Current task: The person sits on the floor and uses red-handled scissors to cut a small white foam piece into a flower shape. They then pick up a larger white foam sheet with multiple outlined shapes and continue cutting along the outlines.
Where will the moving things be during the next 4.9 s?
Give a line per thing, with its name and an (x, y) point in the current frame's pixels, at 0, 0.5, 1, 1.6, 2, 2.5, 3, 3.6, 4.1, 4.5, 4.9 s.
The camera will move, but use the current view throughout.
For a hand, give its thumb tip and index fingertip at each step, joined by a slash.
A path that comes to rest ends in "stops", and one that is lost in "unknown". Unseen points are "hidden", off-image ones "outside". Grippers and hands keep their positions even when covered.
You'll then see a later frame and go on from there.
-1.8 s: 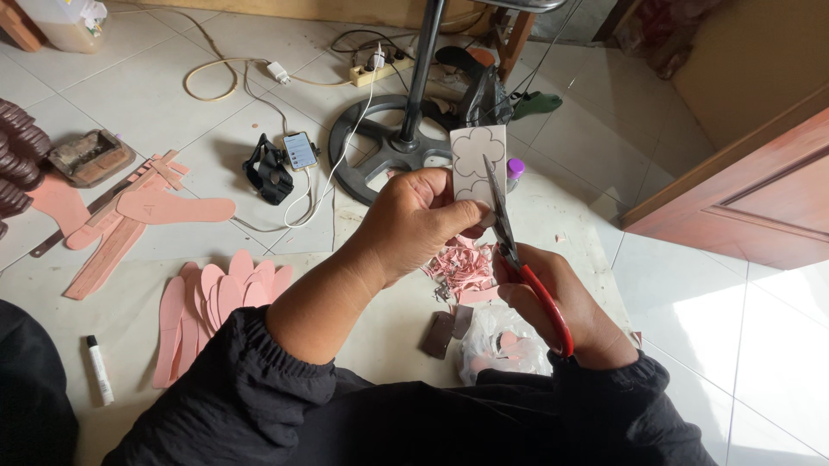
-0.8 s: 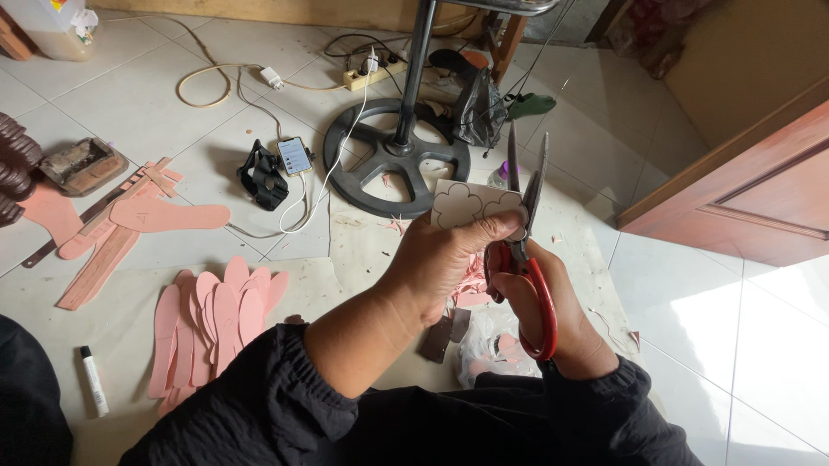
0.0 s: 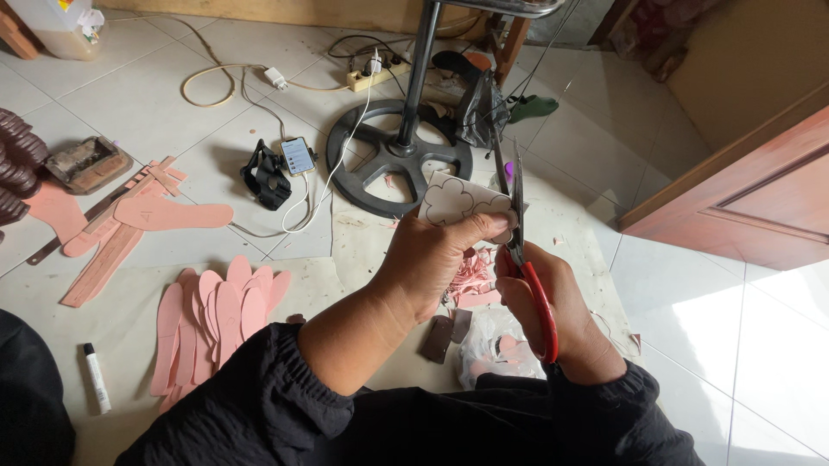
white foam piece with flower outlines: (466, 207) (464, 201) (467, 198) (476, 173) (478, 172) (485, 170) (486, 169) (482, 169) stops
left hand: (496, 222)/(505, 212) (491, 222)/(505, 214) (492, 217)/(498, 217) (473, 202)/(475, 195) (476, 201)/(481, 202) (489, 198)/(497, 205) (490, 198)/(497, 206) (486, 201)/(493, 207) (486, 197)/(492, 207) (485, 197)/(491, 205) (479, 194)/(488, 197)
right hand: (502, 282)/(508, 285) (507, 286)/(510, 286) (514, 285)/(517, 288) (504, 253)/(499, 272) (487, 278)/(477, 272) (490, 277)/(477, 264) (490, 274)/(476, 259) (488, 273)/(482, 276) (488, 278)/(479, 268) (488, 271)/(484, 277) (490, 280)/(488, 282)

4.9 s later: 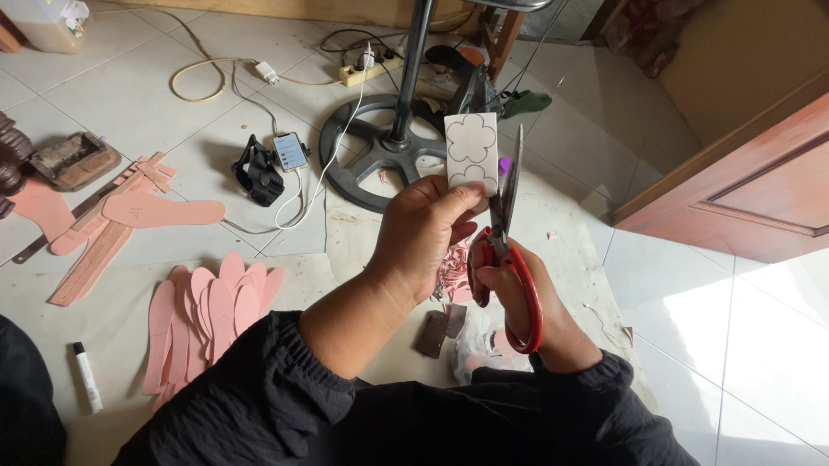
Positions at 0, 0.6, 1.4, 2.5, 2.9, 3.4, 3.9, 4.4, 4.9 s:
white foam piece with flower outlines: (471, 157) (475, 158) (474, 158) (479, 164) (486, 170) (486, 167) (499, 166) (502, 170) (503, 178)
left hand: (472, 187)/(481, 190) (474, 190)/(484, 194) (483, 192)/(488, 199) (481, 198)/(490, 198) (478, 208)/(482, 214) (482, 206)/(488, 207) (477, 206)/(490, 203) (480, 209)/(489, 207) (477, 212)/(487, 213)
right hand: (484, 275)/(482, 277) (487, 269)/(486, 274) (486, 269)/(489, 275) (488, 278)/(492, 285) (490, 284)/(492, 285) (495, 279)/(499, 281) (492, 284)/(493, 284) (494, 282)/(494, 284) (498, 290)/(503, 292)

